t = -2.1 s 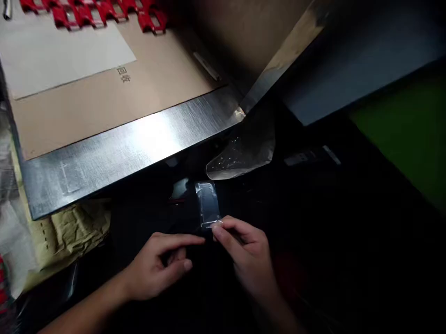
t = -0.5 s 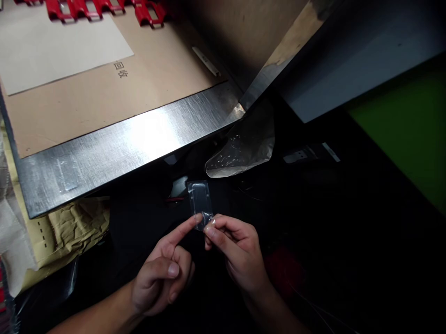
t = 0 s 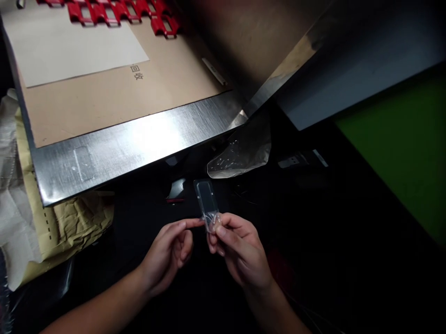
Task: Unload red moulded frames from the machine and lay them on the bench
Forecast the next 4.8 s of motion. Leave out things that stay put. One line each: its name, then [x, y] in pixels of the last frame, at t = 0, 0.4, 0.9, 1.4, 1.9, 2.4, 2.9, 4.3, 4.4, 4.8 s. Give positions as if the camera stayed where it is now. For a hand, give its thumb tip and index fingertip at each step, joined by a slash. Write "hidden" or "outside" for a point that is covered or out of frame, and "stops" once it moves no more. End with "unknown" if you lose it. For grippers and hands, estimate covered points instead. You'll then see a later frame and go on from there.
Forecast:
clear plastic lens in film: [207, 205] [214, 245] [185, 256] [143, 222] [158, 214] [182, 212] [188, 208] [186, 83] stops
clear plastic lens in film: [84, 162] [84, 162] [84, 162] [84, 162] [84, 162] [84, 162] [84, 162] [159, 190] [163, 193] [158, 191]
left hand: [186, 220]/[203, 225] [188, 243]/[192, 262] [138, 247]/[139, 257] [74, 217]/[83, 220] [127, 203]/[119, 193] [167, 201]/[157, 183] [185, 204]/[172, 180] [140, 186]/[135, 180] [144, 189]/[139, 181] [133, 193]/[132, 180]
right hand: [217, 225]/[214, 236] [212, 277]/[211, 287] [178, 286]/[180, 290] [137, 217]/[149, 223] [160, 202]/[167, 205] [197, 204]/[194, 214] [206, 200]/[208, 213] [181, 168]/[163, 195] [178, 174]/[166, 210] [170, 201]/[176, 208]

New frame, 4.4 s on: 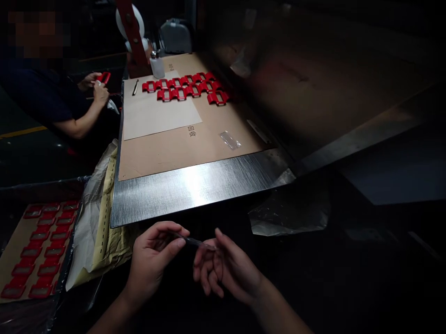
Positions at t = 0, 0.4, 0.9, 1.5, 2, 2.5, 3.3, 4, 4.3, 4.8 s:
clear plastic lens in film: [196, 243] [193, 240] [189, 249] [191, 254] [190, 253] [200, 240] [207, 237] stops
left hand: [182, 237]/[178, 227] [173, 240]/[174, 225] [176, 236]/[180, 246] [177, 241]/[180, 249] [191, 243]/[190, 251] [175, 230]/[174, 225] [221, 325]/[227, 316] [221, 307]/[217, 280] [223, 321]/[225, 279] [221, 305]/[221, 262]
right hand: [214, 228]/[197, 264] [204, 259]/[207, 266] [198, 267]/[201, 278] [202, 270]/[205, 283] [201, 272]/[199, 275] [211, 261]/[209, 267] [215, 254]/[218, 264] [217, 257]/[218, 263] stops

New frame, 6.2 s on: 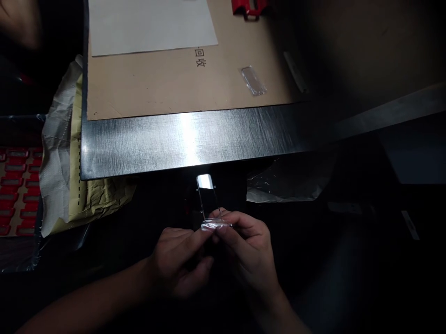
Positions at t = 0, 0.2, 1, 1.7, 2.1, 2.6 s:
clear plastic lens in film: [208, 199] [211, 197] [196, 206] [205, 198] [200, 249] [195, 235]
left hand: [206, 259]/[214, 225] [201, 249]/[215, 222] [186, 239]/[205, 205] [191, 229]/[188, 227] [181, 225]/[176, 233] [152, 211]/[162, 225]
right hand: [217, 224]/[216, 232] [216, 224]/[217, 229] [209, 233]/[210, 239] [216, 220]/[216, 230] [228, 261]/[226, 263] [217, 241]/[220, 244]

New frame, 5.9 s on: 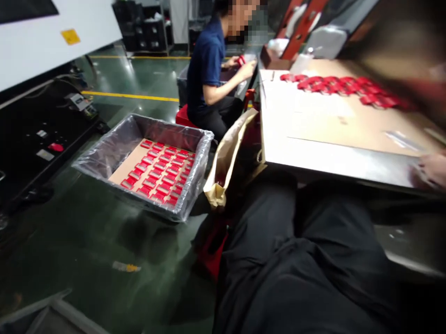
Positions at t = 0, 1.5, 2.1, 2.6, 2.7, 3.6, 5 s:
long film strip of clear lenses: hidden [416, 137] [358, 152] [361, 155] [354, 160] stops
slim utility knife: outside outside outside outside outside [327, 144] [366, 146]

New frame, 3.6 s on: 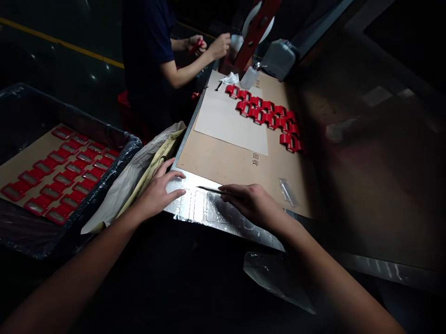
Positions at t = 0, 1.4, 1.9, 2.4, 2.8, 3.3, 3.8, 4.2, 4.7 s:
slim utility knife: [217, 190] [251, 195] [269, 203] [286, 211] [301, 216] [293, 213] [289, 215] [272, 262] [338, 310]
left hand: [184, 190]/[184, 181] [213, 204]/[217, 192] [209, 211]/[217, 196] [198, 210]/[209, 193] [192, 207]/[206, 193] [206, 189]/[203, 184] [201, 176]/[199, 155] [266, 265]/[256, 255] unknown
right hand: [224, 195]/[217, 191] [260, 201]/[258, 202] [278, 210]/[276, 209] [299, 218]/[295, 217] [316, 222]/[309, 223] [304, 225]/[297, 225] [292, 225]/[286, 225] [269, 275]/[256, 262] [325, 300]/[319, 296]

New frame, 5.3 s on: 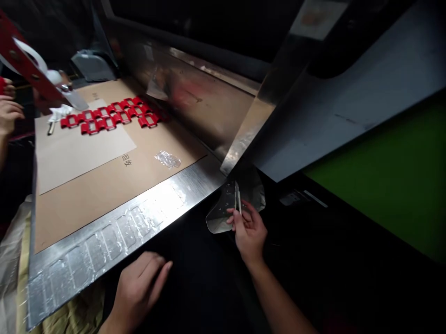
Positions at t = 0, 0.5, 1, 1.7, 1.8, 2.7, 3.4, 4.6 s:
slim utility knife: [238, 199] [182, 189] [182, 192] [198, 210] [200, 213] [218, 225] [191, 176] [71, 277]
left hand: [165, 264]/[165, 265] [172, 199]/[174, 190] [172, 199]/[175, 192] [172, 198]/[175, 191] [172, 197]/[176, 186] [166, 277]/[170, 260] [78, 278]/[78, 255] [71, 248]/[64, 244]
right hand: [235, 210]/[238, 201] [188, 196]/[183, 186] [188, 201]/[183, 188] [209, 227]/[200, 210] [212, 231]/[203, 214] [213, 231]/[215, 216] [189, 184]/[191, 170] [68, 273]/[57, 265]

